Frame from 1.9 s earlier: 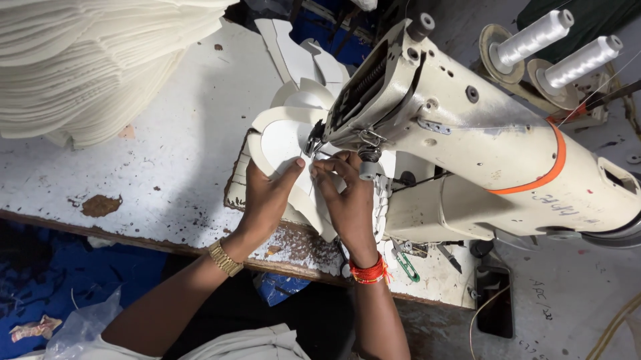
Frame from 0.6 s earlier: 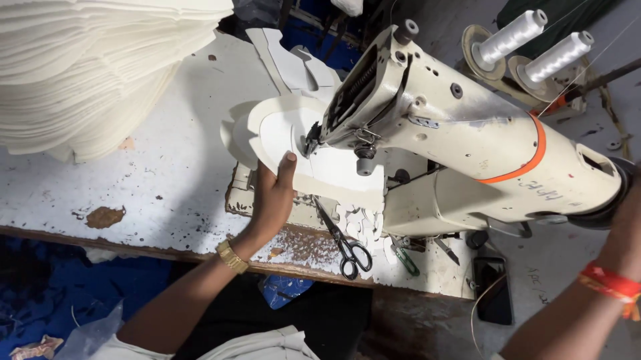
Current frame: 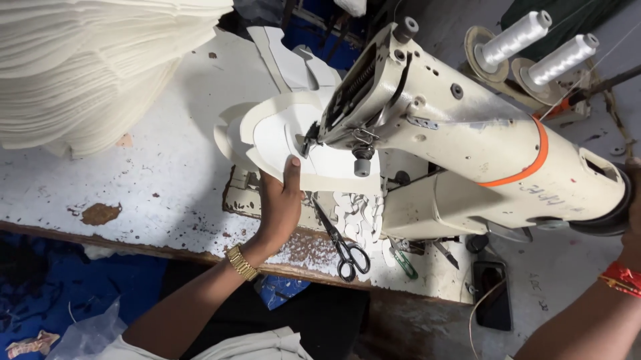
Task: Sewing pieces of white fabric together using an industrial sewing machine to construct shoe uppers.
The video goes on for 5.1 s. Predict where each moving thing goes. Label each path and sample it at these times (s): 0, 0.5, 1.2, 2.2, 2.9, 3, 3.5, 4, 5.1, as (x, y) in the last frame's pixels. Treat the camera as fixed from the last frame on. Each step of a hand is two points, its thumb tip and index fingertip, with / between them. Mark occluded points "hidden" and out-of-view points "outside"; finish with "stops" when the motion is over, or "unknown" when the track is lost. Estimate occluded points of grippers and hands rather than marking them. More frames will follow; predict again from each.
white shoe upper with cream border: (301, 145) (288, 137) (282, 137) (279, 144) (279, 144) (279, 144) (285, 171) (282, 171) (291, 170)
white shoe upper with cream border: (228, 135) (228, 135) hidden (244, 204) (290, 59) (289, 57) (278, 34) hidden hidden
white shoe upper with cream border: (292, 65) (292, 65) (292, 65) (292, 65) (265, 27) (265, 25) hidden hidden hidden
black scissors: (340, 247) (340, 247) (337, 243) (280, 236) (311, 242) (323, 242) (356, 252) stops
left hand: (297, 159)/(298, 157) (305, 175)/(317, 178) (267, 148)/(251, 103) (244, 176)/(241, 148) (243, 115)/(242, 106) (234, 115)/(234, 107) (288, 153)/(282, 152) (287, 162)/(278, 157) (291, 162)/(280, 164)
right hand: (634, 166)/(615, 165) (628, 220)/(618, 204) (354, 270)/(356, 245) (281, 253)/(292, 223) (310, 278)/(319, 247) (328, 274)/(333, 244) (307, 191)/(321, 166) (303, 185)/(316, 163) (291, 191)/(312, 168)

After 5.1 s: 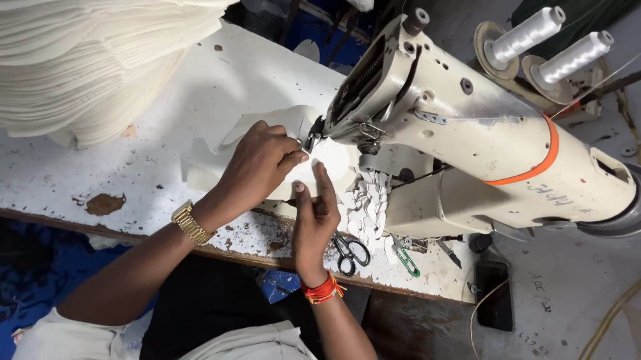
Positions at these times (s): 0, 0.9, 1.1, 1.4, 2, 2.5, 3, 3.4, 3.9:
white shoe upper with cream border: (301, 165) (295, 188) (300, 188) (301, 186) (282, 166) (299, 165) (302, 155) (311, 112) (287, 127)
left hand: (302, 156)/(291, 158) (304, 163)/(297, 156) (303, 163)/(297, 148) (302, 159)/(296, 144) (270, 130)/(267, 118) (296, 190)/(296, 178) (297, 178)/(294, 160) (286, 117)/(292, 98) (289, 160)/(284, 135)
right hand: (300, 185)/(322, 163) (332, 150)/(338, 141) (331, 143)/(339, 142) (328, 139)/(340, 131) (322, 178)/(328, 159) (329, 187)/(322, 155) (335, 194)/(326, 157) (312, 241)/(316, 211) (370, 219)/(375, 208)

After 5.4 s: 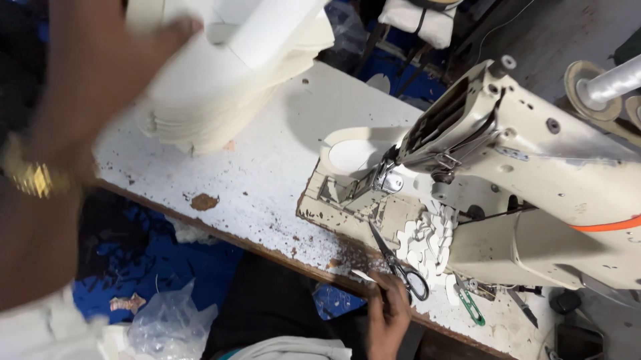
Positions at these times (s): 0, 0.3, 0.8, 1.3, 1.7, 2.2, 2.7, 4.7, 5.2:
white shoe upper with cream border: (235, 40) (264, 213) (246, 230) (244, 225) (242, 222) (242, 221) (249, 225) (373, 160) (370, 162)
small white fabric tab: (363, 275) (331, 268) (263, 255) (251, 249) (251, 247) (251, 246) (255, 247) (377, 183) (376, 181)
left hand: (196, 60)/(156, 16) (247, 234)/(249, 222) (238, 252)/(236, 240) (238, 247)/(237, 238) (242, 248)/(237, 237) (241, 248)/(237, 235) (240, 250)/(234, 236) (366, 181)/(353, 148) (366, 178)/(354, 140)
right hand: (372, 285)/(375, 274) (346, 276)/(347, 271) (282, 253)/(278, 247) (266, 243)/(262, 234) (265, 242)/(261, 232) (265, 242)/(261, 232) (287, 237)/(290, 218) unknown

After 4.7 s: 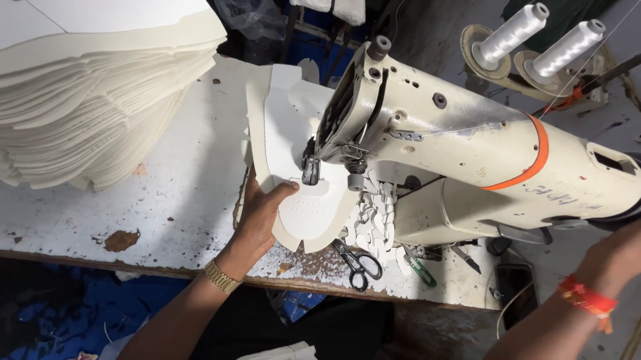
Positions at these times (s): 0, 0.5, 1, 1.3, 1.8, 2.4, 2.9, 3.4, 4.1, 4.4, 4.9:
white shoe upper with cream border: (301, 165) (299, 167) (298, 167) (295, 167) (294, 167) (292, 186) (291, 181) (287, 181) (292, 181) (298, 195) (302, 194)
small white fabric tab: (309, 188) (309, 184) (306, 185) (305, 184) (303, 183) (302, 185) (304, 182) (300, 182) (299, 178) (297, 175) (295, 170)
sewing machine handwheel: hidden (619, 210) (602, 234) stops
left hand: (296, 189)/(280, 155) (297, 185)/(280, 146) (299, 184)/(286, 149) (299, 179)/(278, 147) (298, 178)/(265, 131) (300, 167)/(288, 114) (316, 158)/(331, 125) (296, 196)/(294, 184) (294, 186)/(295, 179) (297, 173)/(300, 160) (294, 165)/(295, 154)

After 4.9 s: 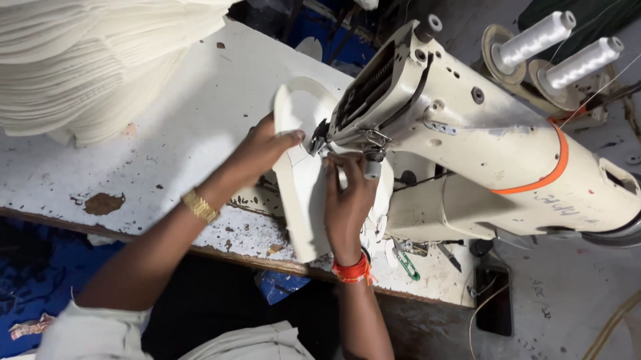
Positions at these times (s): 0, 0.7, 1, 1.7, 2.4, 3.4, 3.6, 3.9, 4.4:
white shoe upper with cream border: (279, 98) (279, 98) (279, 98) (252, 129) (235, 149) (310, 74) stops
white shoe upper with cream border: (309, 168) (302, 142) (298, 140) (286, 149) (295, 158) (295, 158) (299, 172) (296, 179) (291, 205)
black scissors: (346, 238) (346, 238) (346, 238) (319, 244) (273, 238) (332, 250) stops
small white fabric tab: (304, 142) (301, 134) (294, 135) (283, 147) (291, 151) (291, 151) hidden hidden hidden
sewing machine handwheel: (618, 233) (627, 212) (630, 207) (626, 216) (626, 216) (626, 216) (629, 216) (638, 216) outside
left hand: (304, 137)/(304, 126) (306, 159)/(308, 156) (307, 164)/(315, 163) (267, 153)/(252, 99) (258, 167)/(249, 144) (280, 127)/(287, 120) (297, 152)/(294, 152) (300, 169)/(294, 170) (291, 211)/(275, 210)

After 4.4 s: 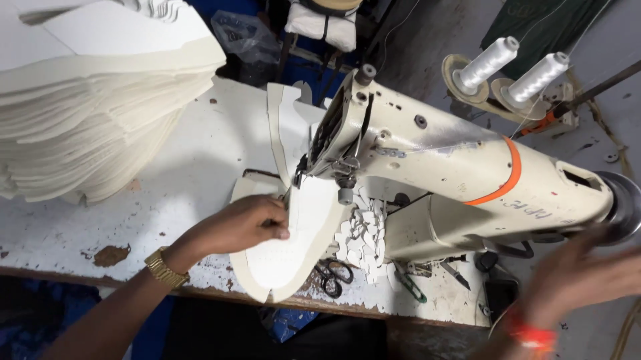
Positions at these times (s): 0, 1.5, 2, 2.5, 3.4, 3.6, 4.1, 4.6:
white shoe upper with cream border: (288, 235) (283, 203) (282, 201) (285, 202) (289, 201) (291, 202) (288, 194) (282, 190)
sewing machine handwheel: (616, 210) (574, 224) stops
left hand: (288, 241)/(273, 240) (296, 194)/(283, 192) (293, 189)/(278, 188) (290, 193)/(282, 187) (301, 201)/(283, 203) (296, 197)/(286, 197) (293, 197)/(286, 193) (290, 187)/(281, 189)
right hand: (607, 230)/outside (308, 209)/(321, 186) (305, 206)/(320, 185) (311, 192)/(323, 180) (319, 223)/(354, 207) (292, 227)/(307, 203) (303, 209)/(316, 187) (306, 196)/(318, 175)

